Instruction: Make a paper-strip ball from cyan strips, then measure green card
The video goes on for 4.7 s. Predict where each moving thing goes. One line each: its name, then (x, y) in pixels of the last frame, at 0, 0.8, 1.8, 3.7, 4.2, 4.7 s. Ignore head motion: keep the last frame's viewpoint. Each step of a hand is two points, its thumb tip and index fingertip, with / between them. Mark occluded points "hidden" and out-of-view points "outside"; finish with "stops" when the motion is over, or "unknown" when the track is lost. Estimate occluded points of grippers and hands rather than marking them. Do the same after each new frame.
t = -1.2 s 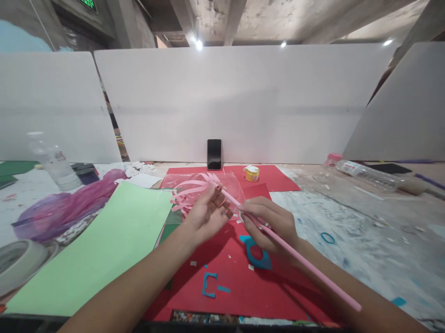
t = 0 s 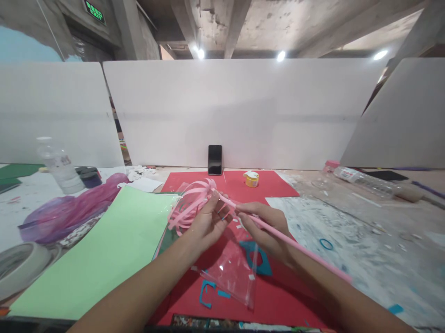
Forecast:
pink paper-strip ball: (193, 205) (186, 197) (202, 202) (198, 218) (210, 218) (211, 207)
pink rolled paper stick: (278, 234) (227, 199) (232, 205) hidden (246, 203) (243, 195)
clear plastic sheet: (217, 250) (220, 257) (222, 261) (208, 255) (218, 259) (216, 253)
left hand: (221, 191)/(221, 199) (208, 180)/(209, 184) (228, 194)/(230, 200) (232, 210)/(242, 212) unknown
right hand: (242, 216)/(235, 211) (238, 212)/(241, 222) (239, 213)/(232, 203) (236, 212)/(235, 215) (256, 201)/(257, 211) (254, 190)/(256, 201)

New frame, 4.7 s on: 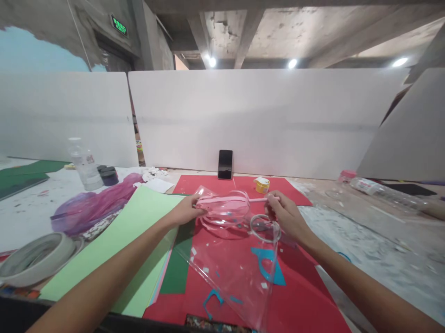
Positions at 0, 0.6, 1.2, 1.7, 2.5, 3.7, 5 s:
pink rolled paper stick: (257, 200) (262, 201) (263, 204) (262, 205) (263, 205) (248, 224) (257, 224)
left hand: (209, 215)/(210, 207) (210, 203)/(207, 198) (210, 205)/(208, 200) (209, 206)/(207, 199) (208, 205)/(206, 199) (204, 202)/(203, 197) (203, 199)/(203, 194)
right hand: (268, 195)/(269, 207) (277, 199)/(269, 202) (277, 201)/(269, 204) (278, 202)/(269, 204) (279, 203)/(269, 205) (266, 238)/(251, 228) (257, 228)/(250, 224)

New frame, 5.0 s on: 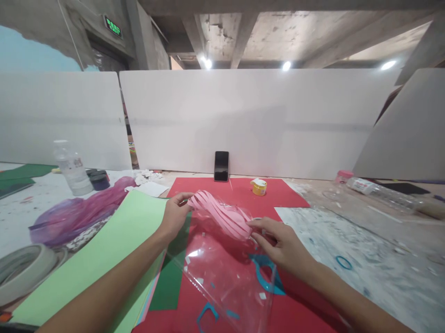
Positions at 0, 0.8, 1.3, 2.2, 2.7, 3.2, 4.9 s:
pink paper-strip ball: (221, 216) (221, 217) (222, 215) (220, 216) (221, 217) (219, 216) (169, 177)
pink rolled paper stick: (254, 228) hidden hidden hidden (263, 239) hidden (182, 187)
clear plastic sheet: (225, 265) (224, 267) (222, 266) (212, 273) stops
right hand: (254, 234)/(247, 229) (255, 223)/(249, 215) (254, 225)/(252, 217) (253, 228)/(252, 223) (253, 233)/(251, 225) (249, 230)/(250, 227) (228, 216)/(221, 205)

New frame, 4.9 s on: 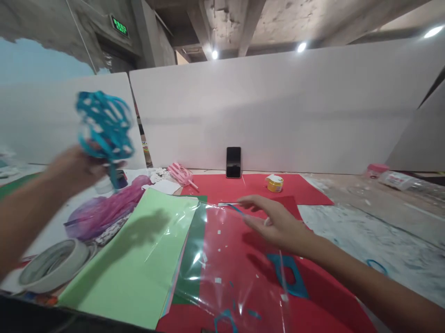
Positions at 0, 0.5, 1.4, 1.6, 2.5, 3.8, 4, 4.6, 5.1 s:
cyan paper-strip ball: hidden (285, 152) (263, 172) (262, 174) (253, 176) (258, 176) (260, 177) (257, 175) (255, 177)
right hand: (245, 217)/(238, 205) (269, 205)/(266, 208) (261, 226)/(258, 227) (261, 230)/(262, 227) (266, 218)/(267, 233) (273, 220)/(277, 236) (274, 221)/(278, 236) (272, 218)/(273, 236) (273, 216)/(276, 236)

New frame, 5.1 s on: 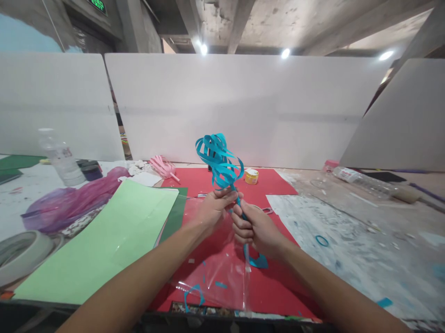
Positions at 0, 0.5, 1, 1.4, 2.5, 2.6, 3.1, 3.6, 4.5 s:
cyan paper-strip ball: (220, 161) (219, 162) (217, 159) (216, 161) (233, 169) (234, 170) (221, 164) (223, 152) (190, 150)
left hand: (240, 194)/(237, 195) (240, 194)/(237, 196) (237, 191)/(234, 193) (238, 191)/(237, 196) (227, 195)/(224, 195) (227, 195)/(223, 195) (223, 189)/(217, 189) (228, 176)/(221, 181) (182, 167)/(181, 169)
right hand: (239, 198)/(242, 217) (239, 200)/(241, 218) (240, 200)/(241, 218) (241, 205)/(248, 220) (257, 188)/(254, 183) (255, 190)/(253, 185) (243, 216)/(235, 207) (213, 252)/(197, 231) (240, 226)/(240, 233)

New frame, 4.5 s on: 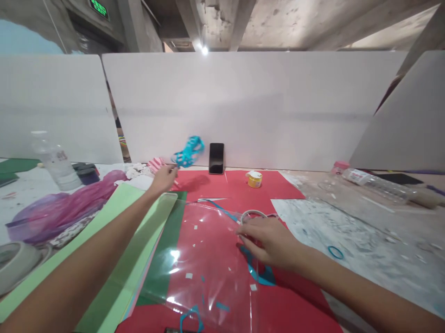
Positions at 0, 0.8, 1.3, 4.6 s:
pink paper-strip ball: (157, 167) (157, 167) hidden (145, 168)
cyan paper-strip ball: (189, 152) (165, 174) stops
left hand: (181, 170)/(180, 173) (177, 182)/(175, 181) unknown
right hand: (244, 237)/(244, 245) (255, 226)/(255, 235) (275, 209)/(268, 211) (276, 212)/(265, 210)

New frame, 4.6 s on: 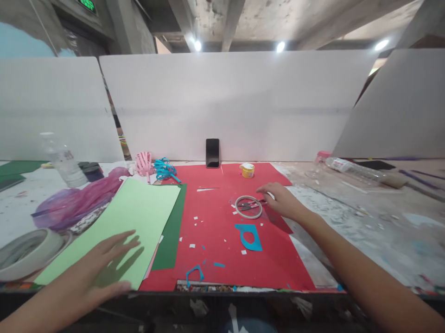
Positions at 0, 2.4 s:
light green card sheet: (124, 229) (228, 224)
right hand: (264, 195)/(255, 195) (256, 199)/(246, 192)

